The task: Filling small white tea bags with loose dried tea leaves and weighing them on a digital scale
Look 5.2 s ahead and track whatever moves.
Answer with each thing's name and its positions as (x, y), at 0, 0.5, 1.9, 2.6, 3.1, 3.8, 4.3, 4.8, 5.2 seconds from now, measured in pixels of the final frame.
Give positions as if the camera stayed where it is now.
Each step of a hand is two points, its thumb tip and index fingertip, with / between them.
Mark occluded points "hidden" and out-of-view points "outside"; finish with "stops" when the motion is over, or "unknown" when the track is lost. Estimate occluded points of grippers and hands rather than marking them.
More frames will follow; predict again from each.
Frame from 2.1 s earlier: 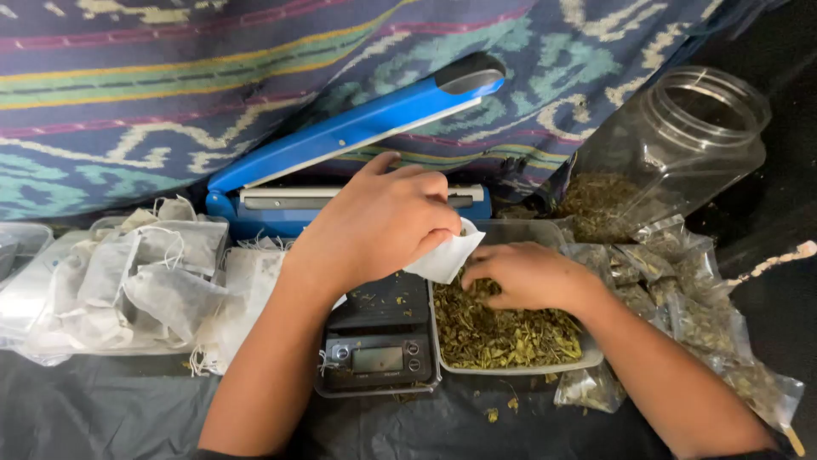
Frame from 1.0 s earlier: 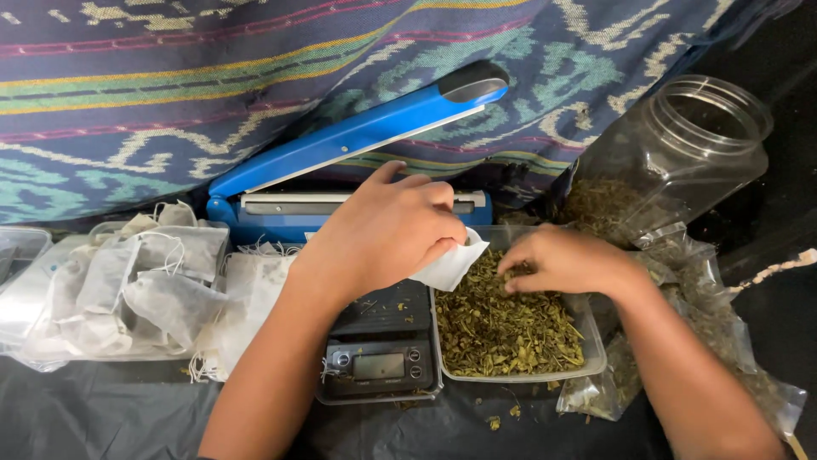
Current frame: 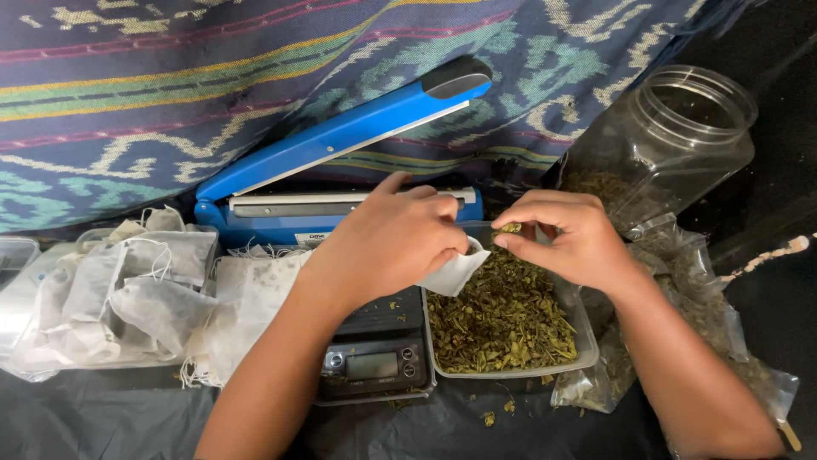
small white tea bag: (456, 270) (440, 260) (473, 267) (464, 269) (470, 269) (468, 286) (468, 271) (479, 253) (466, 256)
left hand: (449, 242)/(438, 265) (435, 233)/(429, 249) (469, 240)/(466, 256) (466, 238)/(459, 257) (465, 240)/(460, 259) (481, 249)/(468, 266) (470, 238)/(459, 253) (468, 239)/(468, 234) (462, 230)/(453, 241)
right hand: (497, 240)/(494, 228) (489, 273)/(478, 258) (513, 245)/(505, 219) (495, 255)/(484, 213) (501, 237)/(497, 232) (500, 260)/(486, 260) (495, 264)/(482, 253) (510, 250)/(497, 245) (503, 260)/(483, 245)

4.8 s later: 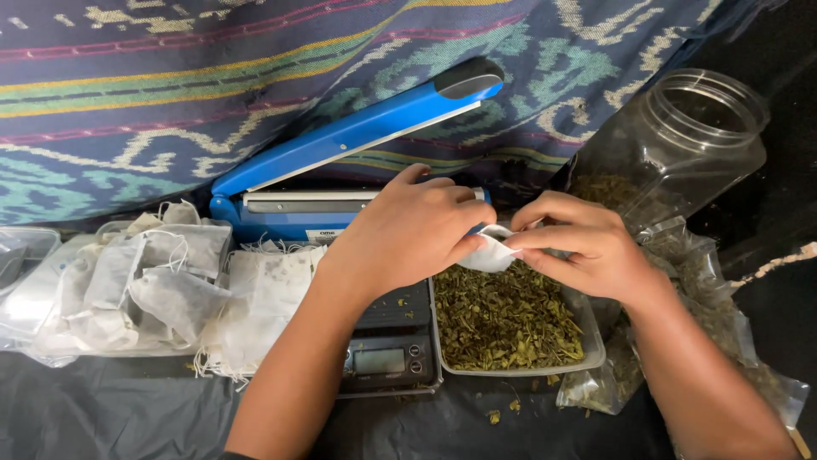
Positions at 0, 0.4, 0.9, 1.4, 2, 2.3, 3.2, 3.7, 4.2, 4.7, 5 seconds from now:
small white tea bag: (488, 252) (475, 254) (485, 247) (490, 258) (489, 255) (491, 254) (456, 239) (461, 250) (469, 260) stops
left hand: (477, 237)/(478, 232) (471, 229)/(462, 239) (482, 226)/(475, 222) (480, 233)/(480, 246) (487, 240)/(502, 220) (486, 235)/(475, 237) (452, 229)/(448, 233) (460, 233)/(456, 239) (471, 247)/(468, 250) (473, 246)/(470, 246) (477, 243)/(474, 244)
right hand: (519, 249)/(506, 244) (512, 259)/(492, 243) (500, 247)/(490, 235) (513, 261)/(500, 267) (514, 239)/(506, 235) (514, 258)/(514, 245) (512, 238)/(491, 217) (497, 290)/(499, 286) (527, 240)/(519, 227) (516, 238)/(508, 228) (505, 250)/(494, 228)

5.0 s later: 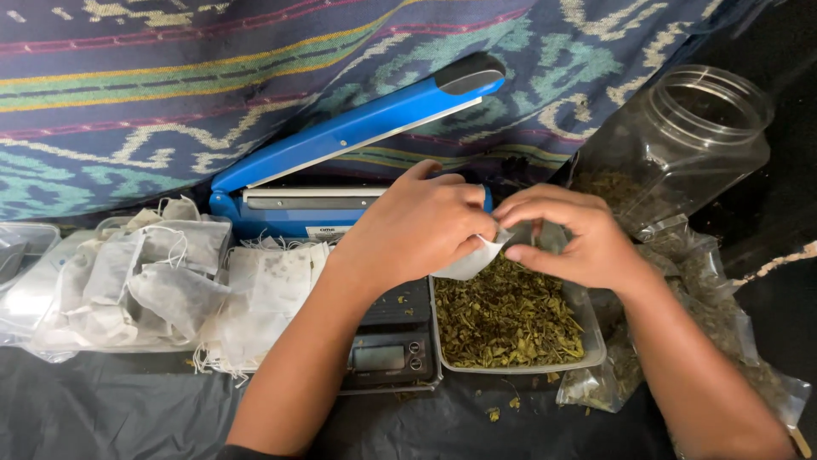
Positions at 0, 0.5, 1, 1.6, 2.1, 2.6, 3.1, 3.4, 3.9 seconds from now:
small white tea bag: (474, 256) (480, 268) (487, 244) (482, 249) (489, 249) (478, 260) (492, 288) (477, 245) (468, 249)
left hand: (478, 240)/(475, 241) (486, 234)/(483, 235) (473, 233)/(470, 233) (476, 235)/(475, 234) (478, 236)/(472, 235) (479, 240)/(478, 231) (489, 257)/(489, 252) (463, 231)/(463, 230) (467, 233)/(467, 228)
right hand: (506, 247)/(495, 225) (506, 251)/(498, 256) (509, 230)/(493, 224) (505, 239)/(485, 234) (516, 241)/(490, 240) (499, 252)/(480, 240) (512, 265)/(506, 276) (515, 238)/(494, 230) (510, 298)/(526, 294)

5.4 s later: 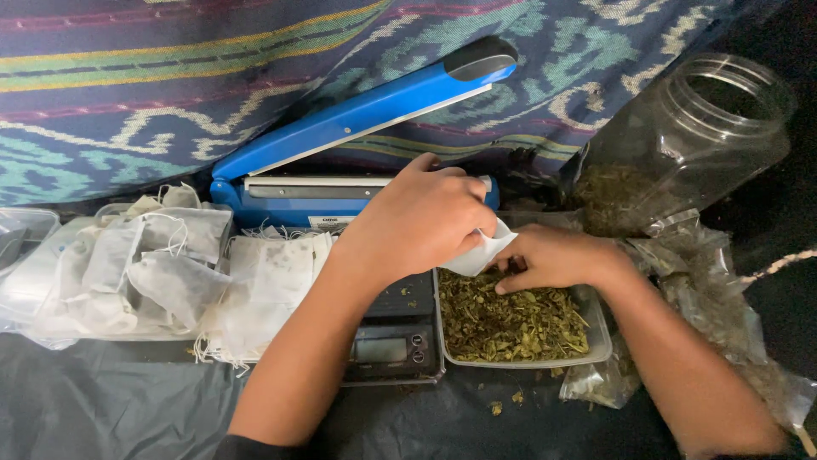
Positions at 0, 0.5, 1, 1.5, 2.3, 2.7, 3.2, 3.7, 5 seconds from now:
right hand: (493, 288)/(495, 274) (512, 231)/(498, 225) (516, 230)/(509, 202) (508, 274)/(517, 263) (519, 224)/(512, 205) (517, 242)/(509, 212) (518, 236)/(509, 213) (524, 235)/(492, 236) (521, 229)/(508, 210)

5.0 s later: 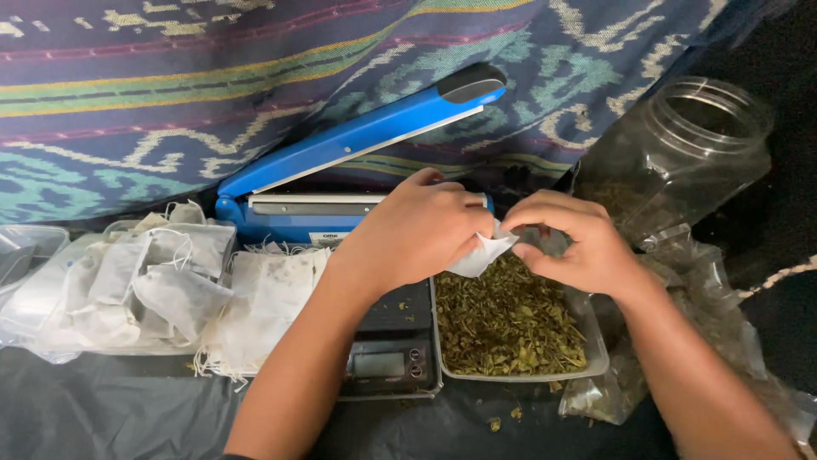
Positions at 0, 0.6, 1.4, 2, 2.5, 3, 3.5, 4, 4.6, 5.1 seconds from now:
small white tea bag: (483, 252) (496, 266) (487, 269) (491, 251) (461, 253) (458, 264) (465, 266) stops
left hand: (474, 238)/(476, 236) (486, 247)/(475, 248) (480, 247)/(472, 244) (480, 243)/(473, 242) (457, 239)/(451, 235) (459, 245)/(454, 251) stops
right hand: (513, 241)/(499, 224) (519, 244)/(505, 249) (522, 257)/(494, 257) (526, 248)/(502, 244) (501, 310)/(492, 283) (487, 319)/(478, 312) (509, 239)/(494, 227) (506, 312)/(495, 286) (514, 241)/(501, 227) (501, 291)/(504, 272)

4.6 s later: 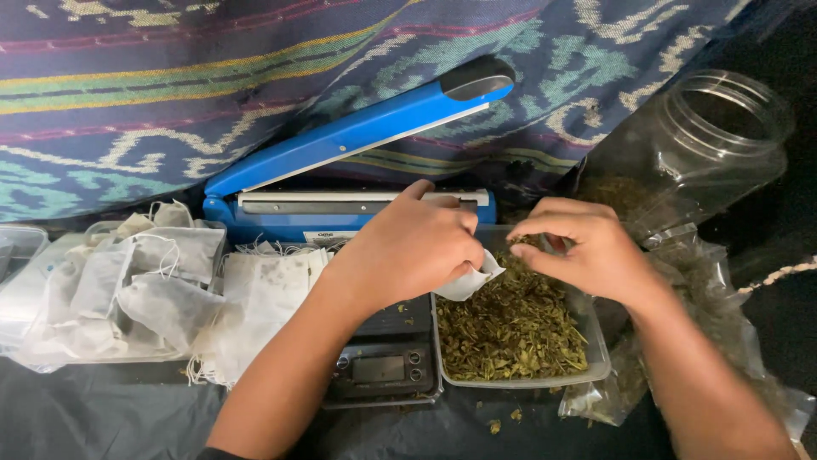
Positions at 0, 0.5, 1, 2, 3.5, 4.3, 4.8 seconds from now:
small white tea bag: (470, 276) (467, 276) (466, 276) (506, 269) (488, 277) (479, 273) (482, 279)
left hand: (465, 261)/(462, 267) (463, 258)/(458, 262) (464, 259)/(461, 263) (502, 252)/(494, 259) (487, 261)/(484, 263) (478, 255)/(477, 259) (484, 259)/(483, 259)
right hand: (518, 247)/(505, 234) (503, 296)/(506, 275) (501, 291)/(496, 293) (534, 257)/(525, 257) (523, 260)/(509, 226) (505, 285)/(522, 283) (517, 247)/(512, 227)

